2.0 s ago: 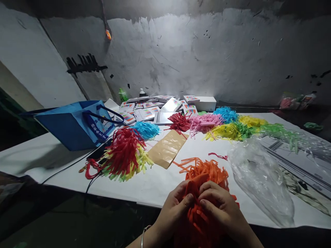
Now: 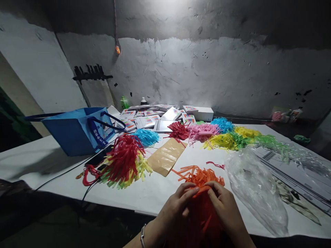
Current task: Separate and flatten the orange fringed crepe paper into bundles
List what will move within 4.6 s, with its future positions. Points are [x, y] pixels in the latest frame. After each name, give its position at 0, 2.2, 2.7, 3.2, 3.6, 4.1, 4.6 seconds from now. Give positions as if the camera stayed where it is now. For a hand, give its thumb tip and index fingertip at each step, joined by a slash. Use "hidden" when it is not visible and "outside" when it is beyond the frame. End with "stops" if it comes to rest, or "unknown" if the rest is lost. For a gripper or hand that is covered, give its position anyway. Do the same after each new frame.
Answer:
thick bundle of orange fringed crepe paper: [202, 200] [172, 132] stops
orange fringed crepe paper sheet: hidden [211, 186] [208, 203] [224, 195] [215, 189] [195, 198] [194, 200]
left hand: [185, 205]/[199, 191] [208, 188]/[220, 183] [206, 195]/[205, 185] [221, 211]/[233, 233] [184, 190]/[188, 192] [186, 214]/[194, 206] [186, 212]/[191, 212]

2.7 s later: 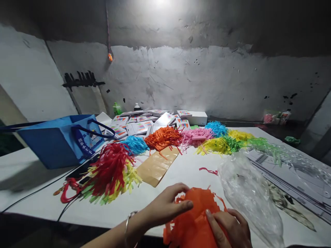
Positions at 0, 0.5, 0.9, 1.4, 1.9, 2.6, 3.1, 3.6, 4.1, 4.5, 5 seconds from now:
orange fringed crepe paper sheet: [195, 219] [214, 208] [206, 200] [185, 210] [185, 213] [185, 214] [184, 211] [185, 210] [182, 213] stops
left hand: [193, 210]/[194, 197] [209, 228]/outside [172, 204]/[177, 205] [176, 230]/[184, 221] [175, 229]/[181, 228] [172, 205]/[171, 214] [172, 202]/[171, 209] [170, 210]/[179, 204] [173, 219]/[175, 221] [170, 207]/[168, 215] [174, 212]/[178, 204]

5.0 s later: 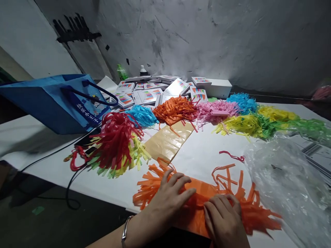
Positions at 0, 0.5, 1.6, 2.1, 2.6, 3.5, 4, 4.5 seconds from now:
orange fringed crepe paper sheet: [199, 205] [198, 204] [197, 199] [197, 202] [200, 199] [196, 186] [196, 179] [206, 196]
orange fringed crepe paper sheet: hidden hidden hidden hidden hidden [230, 200] [244, 234] outside
left hand: [188, 199]/[194, 192] [188, 208]/[187, 210] [190, 200]/[190, 204] [188, 201]/[187, 206] [193, 204]/[190, 206] [199, 221]/[196, 203] [191, 197]/[189, 186] outside
right hand: [210, 205]/[204, 208] [212, 225]/[205, 214] [201, 208]/[195, 204] [212, 211]/[205, 212] [208, 209]/[198, 210] [248, 199]/[244, 193] unknown

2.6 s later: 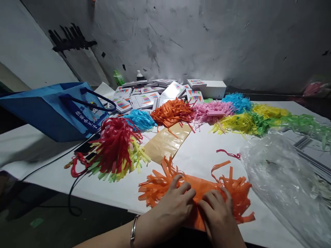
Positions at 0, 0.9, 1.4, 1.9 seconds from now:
orange fringed crepe paper sheet: [198, 196] [194, 184] [195, 178] [201, 190]
orange fringed crepe paper sheet: hidden [227, 195] [239, 225] outside
left hand: [193, 202]/[190, 205] [199, 218]/[196, 201] [191, 195]/[188, 186] outside
right hand: [206, 205]/[198, 208] [243, 193]/[240, 188] unknown

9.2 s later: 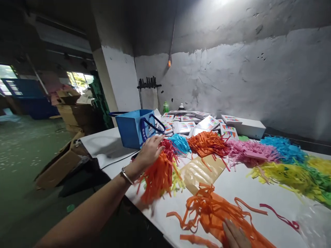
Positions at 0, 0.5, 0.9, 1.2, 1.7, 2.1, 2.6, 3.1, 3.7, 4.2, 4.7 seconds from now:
orange fringed crepe paper sheet: [217, 217] [232, 232] outside outside outside outside outside outside outside outside outside
left hand: [164, 147]/[169, 142] [222, 226]/[219, 217] outside outside outside [194, 237]/[201, 240] outside [218, 239]/outside outside outside outside

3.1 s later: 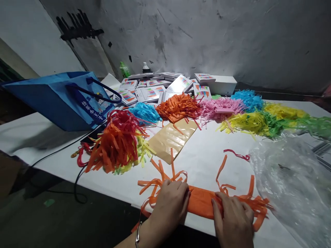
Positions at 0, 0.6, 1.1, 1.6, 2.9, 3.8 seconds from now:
orange fringed crepe paper sheet: [201, 202] [205, 214] [200, 211] [202, 223] [200, 221] [198, 221]
left hand: [185, 190]/[187, 198] [194, 218]/[198, 217] [185, 204]/[186, 212] [192, 222]/[192, 227] [188, 213]/[190, 220] [187, 213]/[190, 218]
right hand: [218, 199]/[217, 193] [213, 232]/[204, 226] [218, 212]/[213, 214] [214, 233]/[210, 228] [215, 221]/[209, 224] [212, 222]/[203, 220]

